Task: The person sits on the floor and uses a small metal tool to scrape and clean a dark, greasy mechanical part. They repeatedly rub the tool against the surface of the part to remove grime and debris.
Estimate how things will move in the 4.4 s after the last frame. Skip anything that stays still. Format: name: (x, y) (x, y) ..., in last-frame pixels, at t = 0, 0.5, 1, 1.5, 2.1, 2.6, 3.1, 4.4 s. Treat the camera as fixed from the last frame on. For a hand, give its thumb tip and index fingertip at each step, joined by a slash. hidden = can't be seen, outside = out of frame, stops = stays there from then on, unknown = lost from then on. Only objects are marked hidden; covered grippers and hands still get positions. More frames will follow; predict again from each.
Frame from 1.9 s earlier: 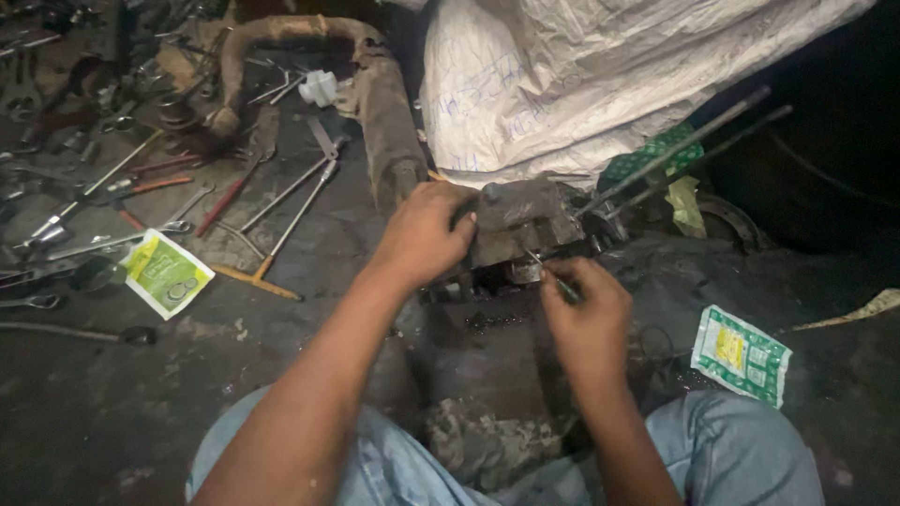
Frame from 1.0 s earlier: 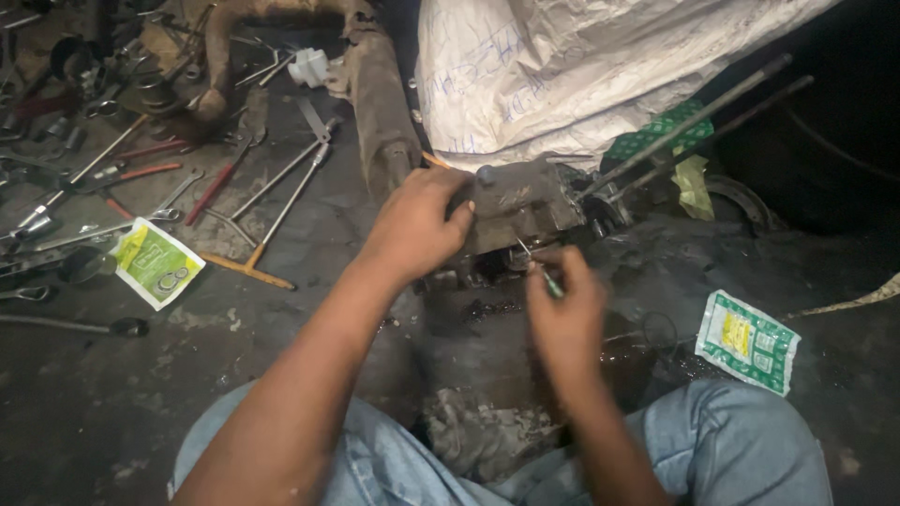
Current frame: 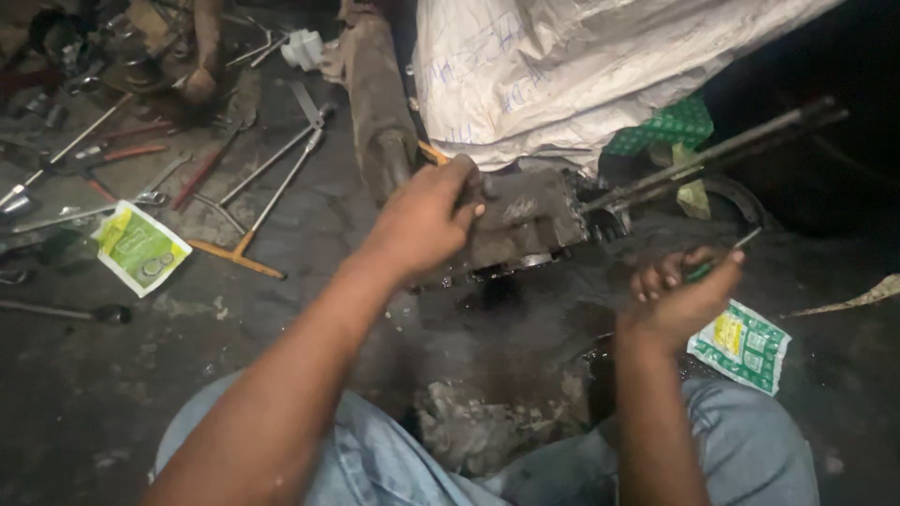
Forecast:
small green-handled screwdriver: (710, 263) (588, 242) (565, 264) (542, 250) (556, 247) (550, 253) (563, 251) (548, 272)
left hand: (477, 210)/(470, 177) (491, 201)/(465, 173) (488, 201)/(463, 165) (486, 201)/(460, 154) (483, 206)/(461, 167) (487, 206)/(464, 160) (483, 204)/(458, 156) (461, 197)/(493, 156)
right hand: (740, 259)/(696, 263) (591, 243)/(596, 242) (552, 253)/(557, 245) (537, 255)/(545, 238) (554, 261)/(553, 243) (547, 250)/(548, 232) (555, 251)/(553, 235) (536, 270)/(536, 260)

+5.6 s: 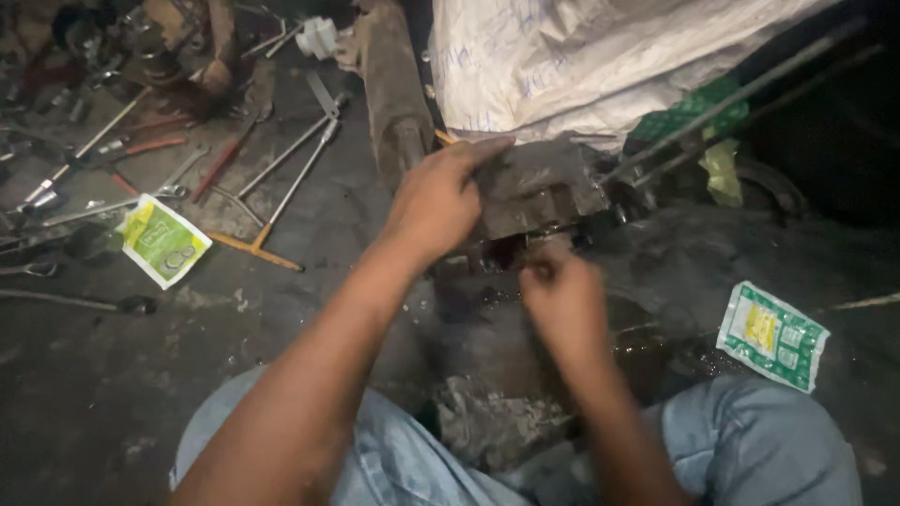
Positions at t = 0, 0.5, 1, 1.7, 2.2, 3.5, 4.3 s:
small green-handled screwdriver: (537, 264) (542, 261) (542, 245) (537, 245) (537, 246) (532, 249) (536, 240)
left hand: (463, 183)/(504, 138) (479, 185)/(510, 137) (480, 190)/(511, 137) (477, 193)/(511, 144) (476, 182)/(506, 142) stops
right hand: (526, 272)/(531, 258) (546, 262)/(543, 251) (532, 240)/(532, 225) (528, 243)/(531, 229) (526, 247)/(532, 234) (520, 244)/(522, 230) (535, 243)/(532, 229)

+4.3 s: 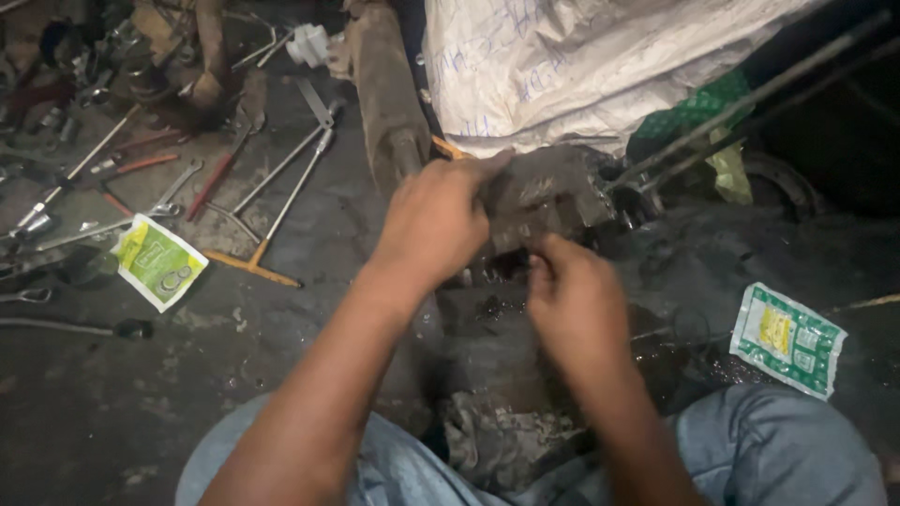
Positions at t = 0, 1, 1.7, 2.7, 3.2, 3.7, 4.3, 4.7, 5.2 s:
small green-handled screwdriver: (537, 254) (550, 261) (563, 250) (567, 248) (547, 250) (554, 253) (551, 242) (534, 251) (506, 246)
greasy engine crankcase with long studs: (536, 201) (518, 212) (518, 213) (521, 210) stops
left hand: (469, 198)/(505, 151) (435, 205)/(488, 171) (438, 204)/(485, 171) (455, 200)/(486, 166) (454, 200)/(485, 166) (455, 200)/(483, 168) (458, 202)/(486, 166) (460, 201)/(483, 169) (468, 204)/(483, 166)
right hand: (536, 258)/(533, 243) (534, 251)/(542, 238) (553, 259)/(564, 219) (556, 236)/(565, 232) (538, 244)/(554, 234) (543, 246)/(559, 245) (547, 248)/(555, 242) (533, 254)/(548, 257) (502, 248)/(513, 230)

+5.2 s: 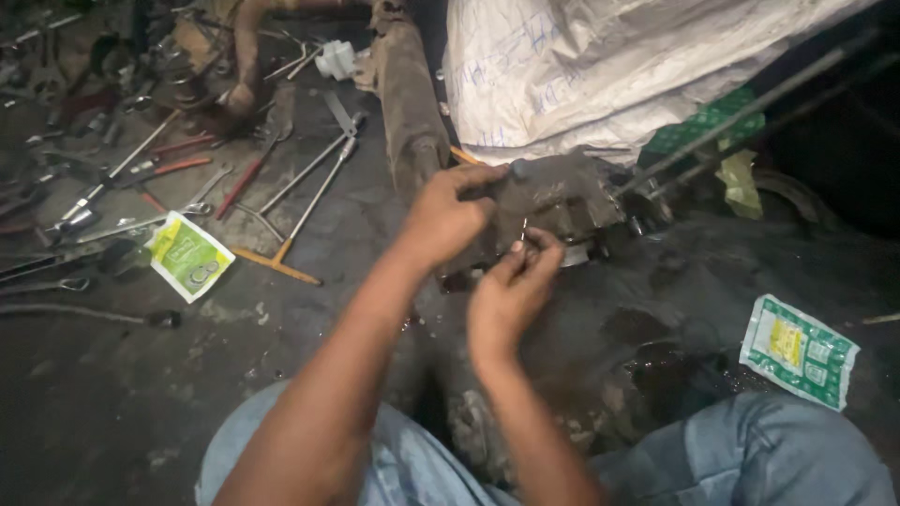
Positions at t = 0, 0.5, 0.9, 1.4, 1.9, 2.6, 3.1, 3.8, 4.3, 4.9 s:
small green-handled screwdriver: (522, 246) (539, 246) (543, 253) (546, 240) (524, 242) (536, 247) (530, 251) (513, 258) (524, 260) (564, 248)
left hand: (486, 206)/(500, 170) (483, 202)/(503, 168) (488, 204)/(507, 167) (485, 202)/(500, 167) (484, 201)/(495, 167) (502, 198)/(496, 169) (510, 200)/(505, 157) stops
right hand: (518, 248)/(528, 231) (533, 246)/(544, 241) (540, 253)/(547, 247) (544, 243)/(553, 246) (522, 240)/(537, 237) (519, 224)/(513, 220) (532, 258)/(524, 269) (535, 235)/(516, 244) (544, 250)/(517, 259) (550, 236)/(573, 242)

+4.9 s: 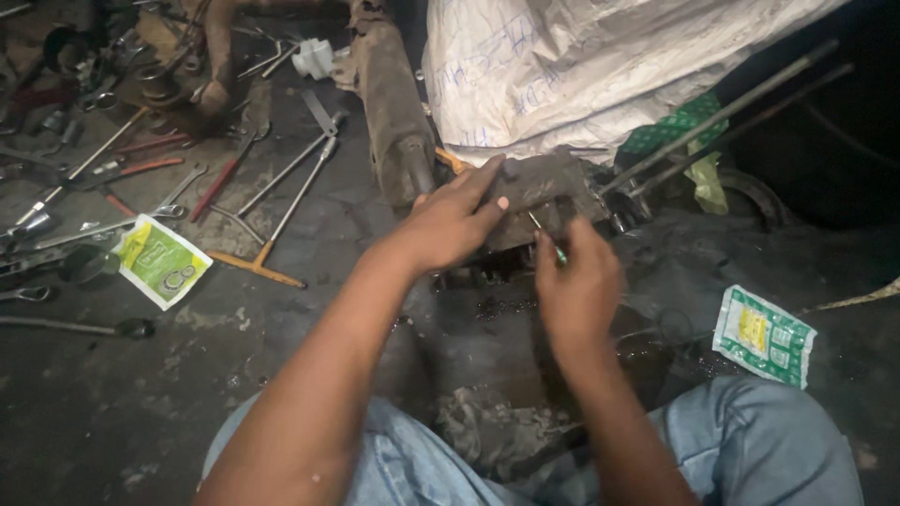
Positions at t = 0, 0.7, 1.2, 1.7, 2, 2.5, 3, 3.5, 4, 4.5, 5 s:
small green-handled screwdriver: (554, 246) (574, 212) (562, 217) (571, 213) (590, 196) (591, 185) (592, 183) (448, 139) (446, 155) (427, 126) (449, 124)
greasy engine crankcase with long studs: (532, 208) (528, 209) (530, 205) (563, 194) stops
left hand: (501, 205)/(494, 154) (485, 194)/(493, 157) (458, 180)/(477, 165) (553, 225)/(568, 190) (576, 212)/(578, 197) (569, 206)/(569, 194) (579, 200)/(572, 181) (463, 153)/(459, 148) (474, 172)/(470, 157) (447, 142)/(440, 126) (469, 137)/(466, 143)
right hand: (540, 235)/(563, 240) (579, 188)/(610, 209) (569, 227)/(569, 209) (585, 199)/(613, 154) (590, 175)/(606, 100) (587, 153)/(593, 88) outside (838, 193)/(758, 174) (784, 182)/(725, 176) (758, 183)/(706, 181) (724, 190)/(684, 189)

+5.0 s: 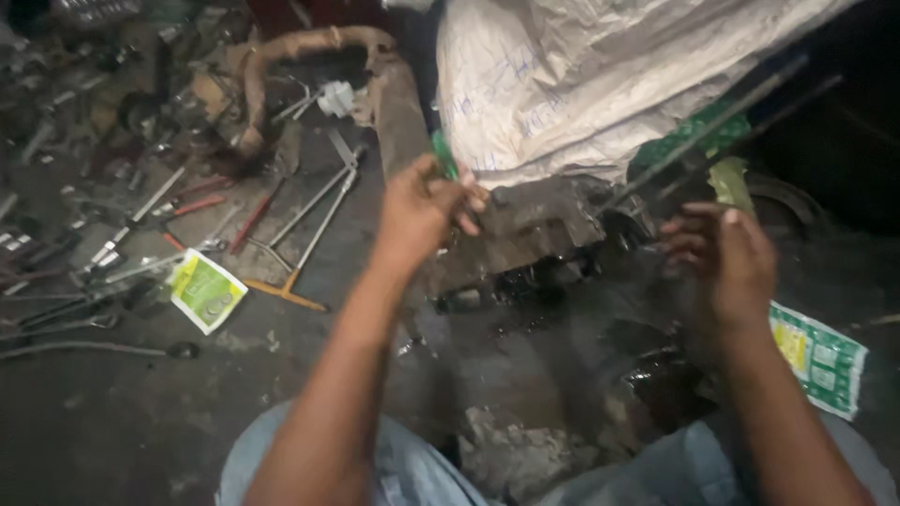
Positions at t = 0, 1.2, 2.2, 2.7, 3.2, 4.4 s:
small green-handled screwdriver: (449, 163) (553, 227) (542, 219) (555, 217) (538, 213) (543, 227)
greasy engine crankcase with long studs: (519, 238) (518, 226) (509, 224) (504, 225) stops
left hand: (467, 174)/(466, 178) (530, 262)/(493, 180) (536, 269)/(506, 193) (534, 259)/(502, 185) stops
right hand: (729, 210)/(691, 209) (555, 238)/(555, 221) (544, 221)/(548, 210) (573, 241)/(566, 224) (543, 225)/(546, 214) (553, 246)/(551, 230)

